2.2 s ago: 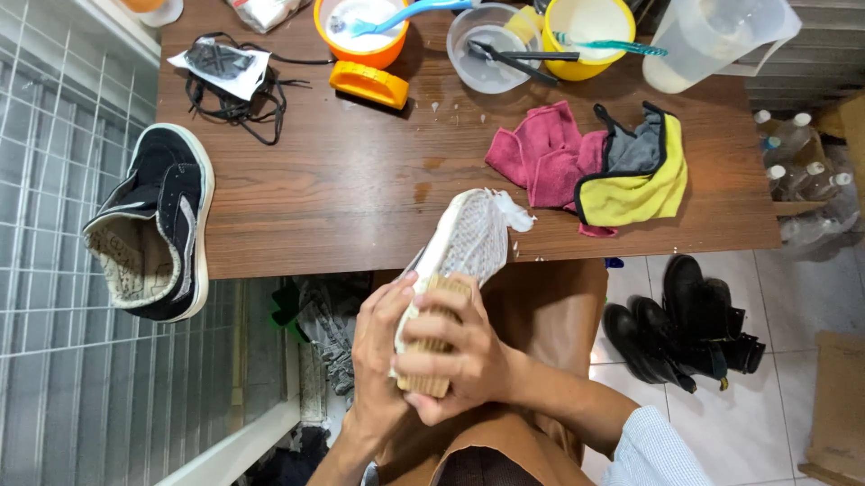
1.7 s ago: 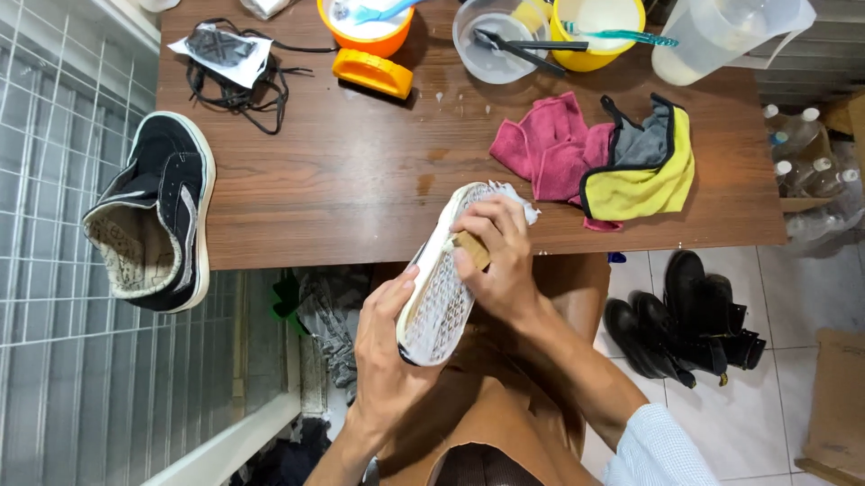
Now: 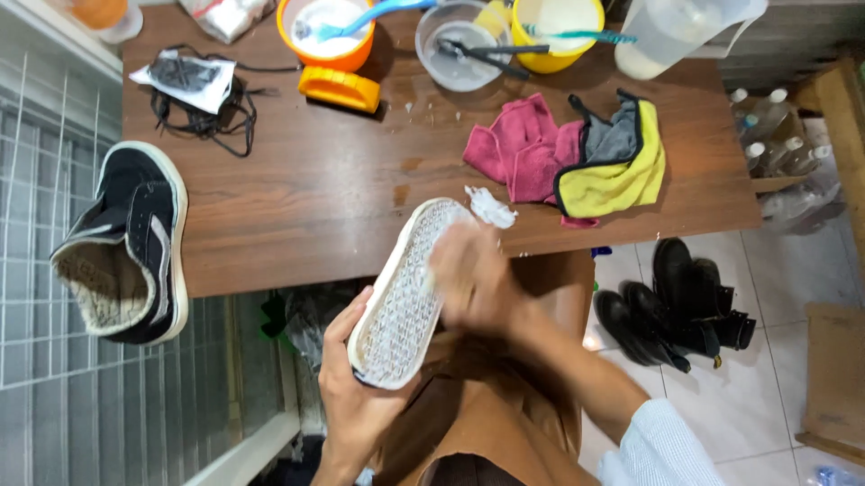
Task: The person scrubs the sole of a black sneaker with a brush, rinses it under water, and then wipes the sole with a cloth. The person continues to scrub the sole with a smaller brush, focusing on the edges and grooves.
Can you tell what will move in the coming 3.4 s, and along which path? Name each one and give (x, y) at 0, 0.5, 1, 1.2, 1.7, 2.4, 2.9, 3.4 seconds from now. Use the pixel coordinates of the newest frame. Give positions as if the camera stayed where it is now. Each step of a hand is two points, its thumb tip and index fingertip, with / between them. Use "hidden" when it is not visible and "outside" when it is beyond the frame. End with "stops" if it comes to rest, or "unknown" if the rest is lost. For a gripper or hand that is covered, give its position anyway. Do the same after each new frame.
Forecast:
black sneaker with gum sole: (408, 292) (403, 298) (405, 300) (403, 296) (381, 313) (365, 312) (370, 304) (399, 300)
wooden scrub brush: (446, 274) (439, 306) (422, 317) (422, 267) (456, 137) (412, 104) stops
left hand: (428, 363)/(363, 307) (418, 361)/(356, 309) (422, 374)/(355, 319) (414, 369)/(351, 320) (389, 384)/(318, 339) (361, 397)/(310, 345) (318, 394)/(313, 335) (333, 382)/(322, 326)
right hand: (456, 267)/(460, 266) (431, 300)/(424, 289) (413, 337)/(409, 316) (412, 268)/(399, 255) (467, 115)/(447, 119) (409, 130)/(438, 102) (477, 298)/(481, 286) (536, 313)/(544, 296)

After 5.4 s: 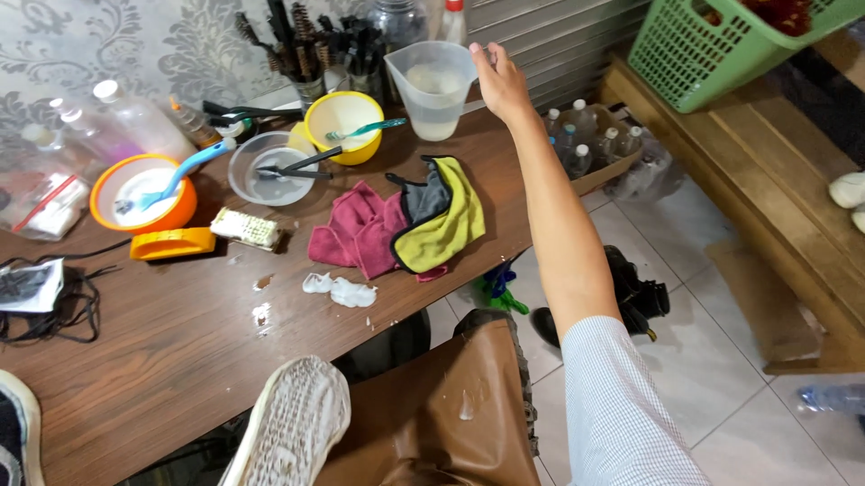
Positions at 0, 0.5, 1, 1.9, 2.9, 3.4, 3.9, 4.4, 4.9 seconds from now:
black sneaker with gum sole: hidden hidden (302, 446) (314, 398) (335, 379) (340, 376) (329, 379) (323, 385) (332, 380)
clear plastic pitcher: (432, 89) (437, 93) (475, 101) (450, 379) (387, 359) stops
right hand: (476, 47)/(489, 44) (470, 77)/(470, 95) (520, 73)/(517, 81) (483, 358)/(480, 367) (410, 333)/(418, 345) (408, 337)/(418, 349) (404, 331)/(413, 346) (401, 335)/(412, 354) (401, 334)/(406, 349)

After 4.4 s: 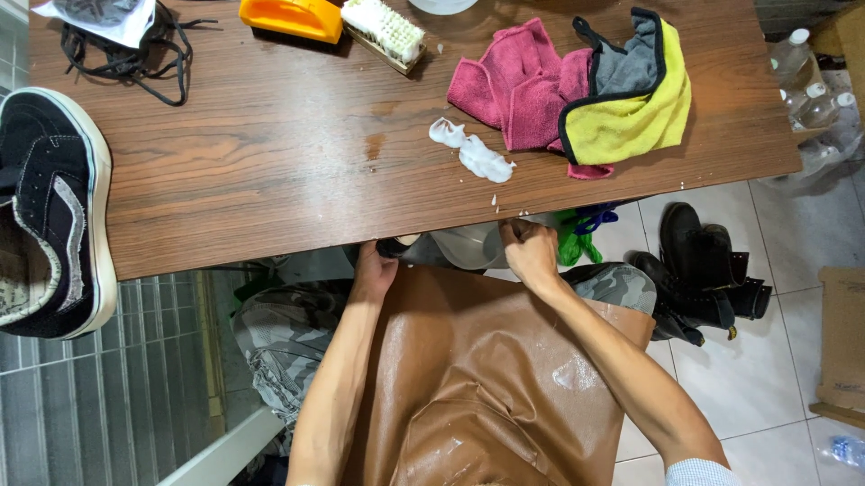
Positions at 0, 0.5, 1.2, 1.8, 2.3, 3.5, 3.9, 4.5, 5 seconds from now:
black sneaker with gum sole: (399, 247) (406, 246) (408, 252) (404, 253) (397, 255) (376, 316) (383, 305) (395, 323) (372, 366)
clear plastic pitcher: (473, 244) (472, 243) (477, 240) (480, 238) (482, 239) outside outside outside outside
yellow and gray cloth: (629, 97) (629, 97) (629, 97) (629, 97) (629, 97) (629, 97) (629, 97) (637, 84) (723, 87)
left hand: (385, 216)/(384, 228) (395, 224)/(392, 224) (397, 234)/(396, 232) (388, 238)/(387, 233) (373, 242)/(372, 240) (387, 334)/(385, 327) (398, 333)/(392, 324) (406, 356)/(397, 346) (361, 401)/(362, 373)
right hand: (504, 226)/(509, 250) (502, 225)/(501, 243) (507, 226)/(509, 247) (509, 224)/(512, 244) (514, 226)/(513, 242) outside outside (614, 121)/(616, 106) (535, 124)/(607, 40)

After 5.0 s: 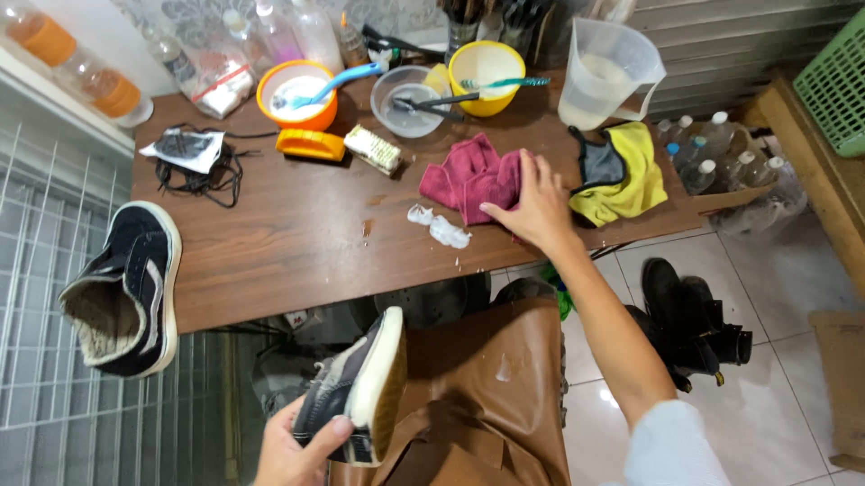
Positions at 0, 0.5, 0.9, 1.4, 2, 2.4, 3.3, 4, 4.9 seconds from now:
black sneaker with gum sole: (358, 387) (349, 308) (347, 300) (344, 309) (354, 319) (366, 275) (377, 318) (374, 240) (336, 257)
pink cloth: (476, 180) (441, 250) (389, 248) (376, 241) (398, 229) (385, 317) (493, 163) (505, 168) (505, 168)
small black brush: (427, 108) (427, 108) (427, 108) (427, 108) (427, 108) (427, 108) (427, 108) (427, 108) (416, 93)
left hand: (348, 411)/(352, 396) (314, 326)/(333, 298) (273, 331)/(303, 305) (264, 360)/(291, 336) (273, 388)/(309, 348) (306, 373)/(339, 344) (332, 368)/(361, 353) (362, 317)/(295, 262) (361, 311)/(274, 280)
right hand: (480, 207)/(525, 149) (456, 282)/(436, 239) (417, 240)/(396, 218) (381, 248)/(371, 245) (418, 250)/(417, 233) (368, 391)/(361, 378) (504, 175)/(505, 157) (402, 303)/(379, 192) (443, 106)/(433, 88)

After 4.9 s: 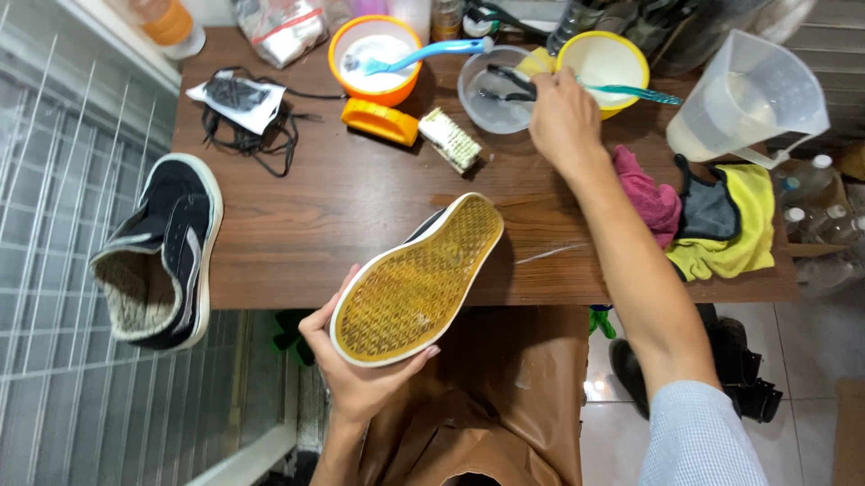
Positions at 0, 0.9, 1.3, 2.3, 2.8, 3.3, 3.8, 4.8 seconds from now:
black sneaker with gum sole: (415, 283) (460, 292) (469, 295) (485, 298) (485, 301) (490, 300) (483, 300) (482, 296)
small black brush: (516, 80) (472, 305) (475, 319) (493, 297) (508, 289) (518, 277) (515, 274) (507, 299)
left hand: (434, 352)/(343, 300) (492, 363)/(420, 307) (504, 363)/(443, 309) (510, 364)/(453, 314) (511, 364)/(451, 327) (512, 362)/(461, 335) (506, 368)/(445, 336) (501, 374)/(442, 333)
right hand: (546, 102)/(537, 78) (465, 279)/(495, 284) (474, 303)/(496, 309) (496, 266)/(517, 280) (514, 262)/(525, 280) (529, 250)/(537, 270) (518, 252)/(527, 273) (524, 277)/(532, 299)

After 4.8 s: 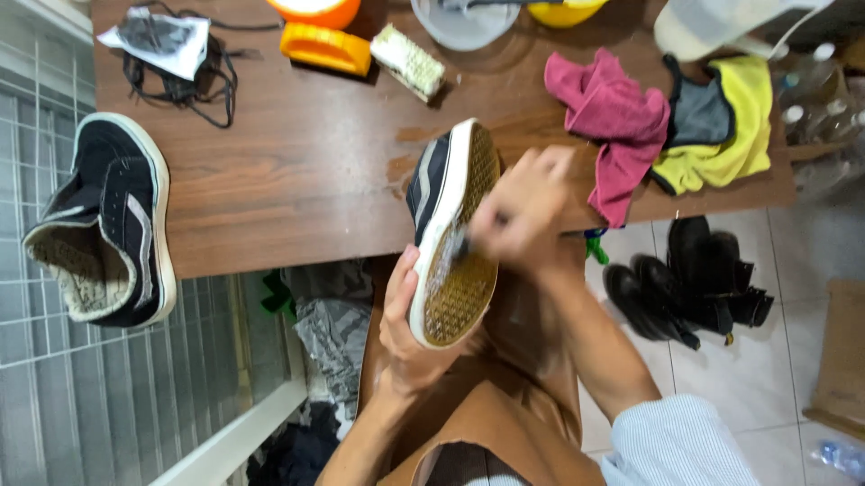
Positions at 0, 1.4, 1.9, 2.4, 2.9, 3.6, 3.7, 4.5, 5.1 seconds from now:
small black brush: (480, 232) (462, 281) (472, 269) (474, 256) (470, 252) (480, 232) (462, 284) (463, 278) (482, 247)
left hand: (481, 311)/(411, 276) (492, 295)/(430, 254) (497, 291)/(438, 238) (496, 291)/(435, 224) (493, 290)/(432, 224) (494, 287)/(430, 225) (499, 284)/(433, 220) (492, 291)/(426, 230) (499, 286)/(420, 227)
right hand: (495, 207)/(505, 229) (535, 260)/(469, 195) (482, 253)/(513, 194) (467, 243)/(490, 238) (454, 271)/(472, 280) (488, 186)/(505, 203) (460, 242)/(505, 227) (467, 244)/(492, 256) (491, 208)/(513, 227)

